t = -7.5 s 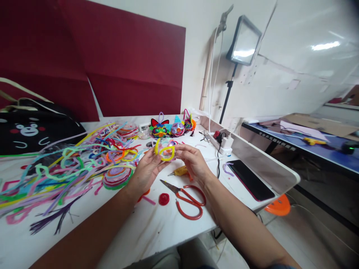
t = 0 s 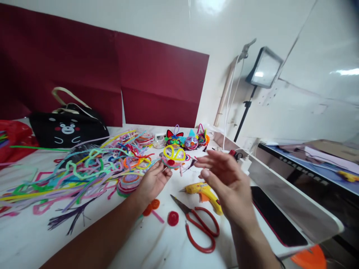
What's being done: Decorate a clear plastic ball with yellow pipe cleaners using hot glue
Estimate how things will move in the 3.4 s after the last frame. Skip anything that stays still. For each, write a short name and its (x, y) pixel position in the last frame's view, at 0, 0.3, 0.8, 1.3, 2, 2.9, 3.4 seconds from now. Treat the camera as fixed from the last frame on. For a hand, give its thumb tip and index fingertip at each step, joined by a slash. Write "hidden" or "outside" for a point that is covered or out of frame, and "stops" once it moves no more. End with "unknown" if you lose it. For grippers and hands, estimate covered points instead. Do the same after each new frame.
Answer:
clear plastic ball with yellow pipe cleaner loops: (173, 158) (173, 157) (180, 161) (184, 160) (183, 165) (174, 161) (172, 161)
left hand: (164, 164)/(161, 163) (165, 164)/(161, 163) (170, 168)/(168, 166) (174, 168)/(170, 167) (173, 167)/(168, 169) (165, 165)/(160, 166) (164, 164)/(158, 165)
right hand: (201, 169)/(207, 152) (183, 173)/(189, 160) (187, 164)/(188, 164) (190, 164)/(192, 164) (191, 166)/(194, 167) (192, 170)/(191, 168) (187, 179)/(183, 177)

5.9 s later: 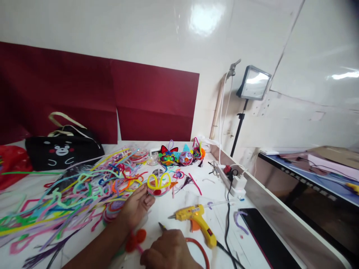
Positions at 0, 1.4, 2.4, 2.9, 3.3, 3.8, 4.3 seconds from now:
clear plastic ball with yellow pipe cleaner loops: (159, 184) (154, 193) stops
red-handled scissors: (194, 245) (194, 245) (194, 245) (194, 245) (194, 245) (186, 262) (188, 244)
left hand: (149, 189)/(143, 191) (145, 197)/(137, 197) stops

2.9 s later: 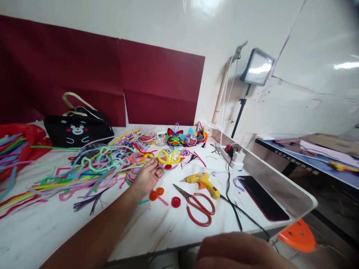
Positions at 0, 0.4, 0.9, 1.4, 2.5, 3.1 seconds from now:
clear plastic ball with yellow pipe cleaner loops: (169, 160) (168, 160) (168, 159) (168, 160) (171, 166) (177, 167)
red-handled scissors: (195, 204) (195, 204) (195, 206) (195, 198) hidden (202, 199)
left hand: (160, 162)/(155, 162) (158, 162)/(154, 162) (161, 161)/(154, 163) (161, 162)/(154, 163) (166, 166)/(163, 167) (164, 165)/(164, 163)

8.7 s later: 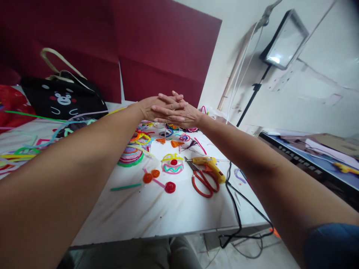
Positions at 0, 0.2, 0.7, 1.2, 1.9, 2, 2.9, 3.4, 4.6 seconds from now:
left hand: (182, 105)/(180, 107) (163, 108)/(166, 101) (153, 123)/(160, 127) (149, 153)/(158, 159) (146, 156)/(155, 158) (146, 156)/(155, 158) (148, 160)/(158, 159) (147, 160)/(157, 160) (146, 158)/(153, 162)
right hand: (165, 121)/(156, 116) (182, 114)/(170, 106) (193, 128)/(188, 130) (188, 159)/(179, 151) (173, 162)/(174, 148) (172, 165)/(174, 147) (171, 173)/(173, 147) (171, 173)/(173, 149) (163, 171)/(170, 146)

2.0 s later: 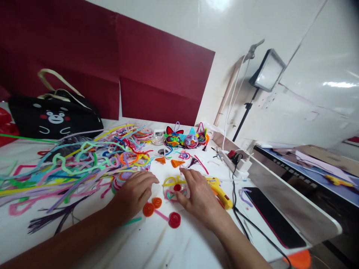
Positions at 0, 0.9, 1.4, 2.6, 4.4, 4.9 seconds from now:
right hand: (178, 192)/(179, 170) (176, 201)/(177, 169) (176, 201)/(177, 171) (167, 199)/(173, 169) (165, 213)/(166, 218) (166, 215)/(163, 221)

